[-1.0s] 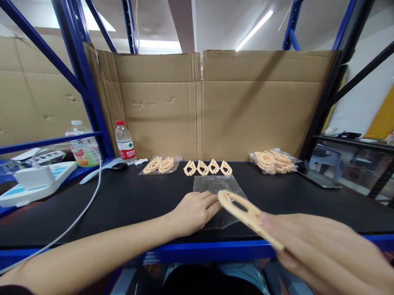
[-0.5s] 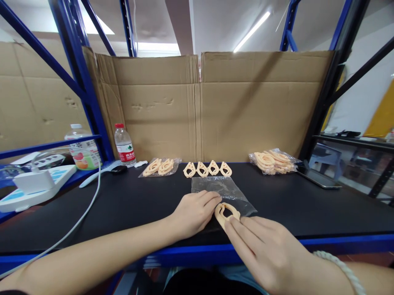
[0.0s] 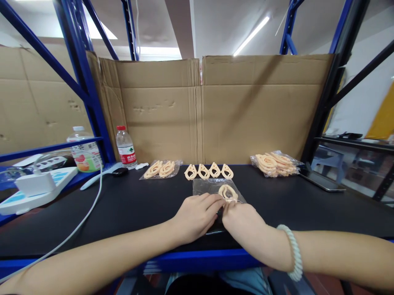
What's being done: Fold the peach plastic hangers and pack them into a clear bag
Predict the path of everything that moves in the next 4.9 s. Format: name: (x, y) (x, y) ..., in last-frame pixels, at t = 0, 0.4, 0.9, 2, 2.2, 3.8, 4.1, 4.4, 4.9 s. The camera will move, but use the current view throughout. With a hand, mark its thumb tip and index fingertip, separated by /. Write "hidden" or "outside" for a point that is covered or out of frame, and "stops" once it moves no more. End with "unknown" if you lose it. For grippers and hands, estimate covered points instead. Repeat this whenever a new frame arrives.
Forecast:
peach folded plastic hanger: (228, 195) (229, 196) (229, 193) (224, 190) stops
peach folded plastic hanger: (227, 171) (227, 171) (227, 171) (227, 171) (227, 171) (227, 171) (231, 176) (238, 179) (238, 175)
right hand: (224, 212)/(224, 215) (239, 230)/(228, 214) (239, 232)/(229, 213) (229, 232)/(216, 210) (231, 229)/(220, 210) (231, 167)/(220, 162) (242, 174)/(229, 171) (247, 181)/(239, 178) (249, 173)/(241, 175)

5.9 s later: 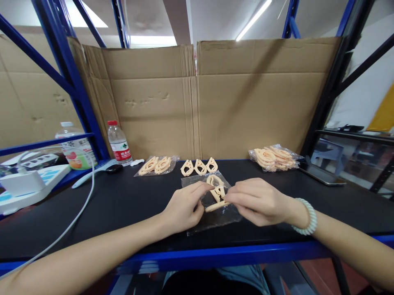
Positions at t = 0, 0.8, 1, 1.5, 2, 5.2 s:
peach folded plastic hanger: (219, 204) (208, 197) (205, 194) (198, 189) (192, 184) (192, 184)
peach folded plastic hanger: (212, 166) (212, 166) (212, 166) (212, 166) (212, 166) (219, 221)
left hand: (198, 203)/(217, 190) (195, 206)/(218, 188) (192, 207)/(217, 188) (194, 203)/(215, 186) (199, 202)/(212, 200) (197, 217)/(211, 195)
right hand: (238, 202)/(225, 202) (209, 209)/(202, 202) (203, 207)/(202, 204) (212, 197)/(207, 201) (227, 161)/(216, 159) (248, 262)/(221, 251)

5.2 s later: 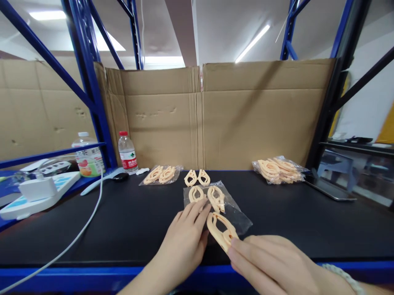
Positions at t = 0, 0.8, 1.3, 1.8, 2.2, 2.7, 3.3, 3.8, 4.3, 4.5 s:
peach folded plastic hanger: (223, 232) (212, 196) stops
peach folded plastic hanger: (204, 178) (204, 178) (204, 178) (221, 180) (245, 199) (251, 233) (223, 234) (194, 193) (191, 195) (191, 195)
clear plastic bag: (217, 209) (208, 211) (215, 212) (214, 212) (216, 212) (214, 211) (214, 210) (205, 204) (209, 212) (210, 212)
left hand: (200, 229)/(214, 206) (190, 238)/(208, 202) (192, 238)/(209, 205) (198, 232)/(209, 204) (200, 230)/(209, 203) (199, 232)/(207, 206) (198, 233)/(207, 203) (196, 233)/(203, 200) (195, 235)/(204, 202) (196, 236)/(205, 203)
right hand: (251, 278)/(224, 265) (219, 218)/(216, 215) (209, 176)/(198, 173) (229, 182)/(231, 184) (260, 225)/(248, 215) (293, 288)/(263, 264) outside/(231, 288) (199, 215)/(202, 218) (206, 168)/(198, 170) (199, 176)/(187, 173)

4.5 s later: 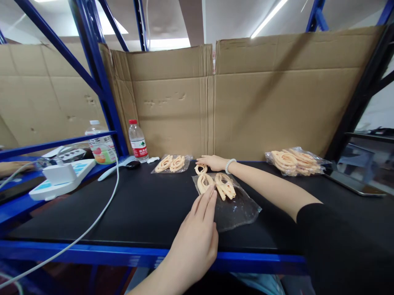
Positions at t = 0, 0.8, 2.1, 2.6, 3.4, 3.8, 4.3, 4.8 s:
peach folded plastic hanger: (201, 168) (264, 206) (217, 182) (220, 184) hidden hidden hidden hidden
clear plastic bag: (226, 201) (225, 199) (221, 197) (226, 200) (225, 199) (220, 198) (219, 198) (232, 215)
left hand: (212, 223)/(221, 191) (212, 221)/(221, 191) (214, 221)/(219, 190) (202, 216)/(212, 210) (199, 208)/(199, 194) (197, 209)/(205, 208) (216, 236)/(210, 215) (212, 264)/(218, 233)
right hand: (209, 165)/(197, 162) (279, 228)/(265, 213) (229, 197)/(222, 190) (255, 205)/(247, 201) (253, 195)/(256, 189) (249, 196)/(241, 198) (252, 204)/(239, 198) (278, 222)/(262, 221)

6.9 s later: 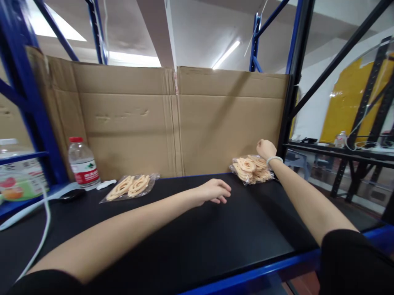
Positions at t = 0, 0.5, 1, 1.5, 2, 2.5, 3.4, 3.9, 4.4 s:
clear bag of peach hangers: (130, 187) (139, 187) (143, 188) (165, 203) (176, 211) (184, 211) (187, 213) (188, 212) (178, 207)
left hand: (231, 195)/(231, 192) (145, 184)/(150, 179) (143, 189)/(143, 183) (171, 201)/(170, 195) (166, 196)/(161, 183) (179, 206)/(176, 192) (175, 224)/(186, 208) (173, 224)/(183, 207) (155, 204)/(170, 195)
right hand: (260, 145)/(258, 146) (163, 184)/(163, 174) (142, 191)/(143, 183) (175, 206)/(171, 200) (200, 190)/(193, 185) (201, 194)/(195, 193) (205, 195)/(202, 195) (207, 196)/(203, 193) (203, 207)/(200, 196)

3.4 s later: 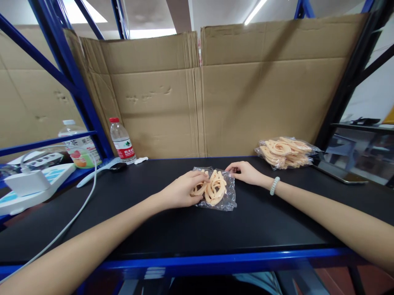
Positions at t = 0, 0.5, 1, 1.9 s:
clear bag of peach hangers: (212, 189) (213, 188) (203, 182) (202, 179)
left hand: (202, 197)/(212, 184) (200, 196)/(209, 183) (183, 178)/(195, 171) (214, 201)/(211, 178)
right hand: (229, 174)/(226, 174) (231, 176)/(226, 173) (228, 185)/(224, 175) (225, 180)/(227, 179)

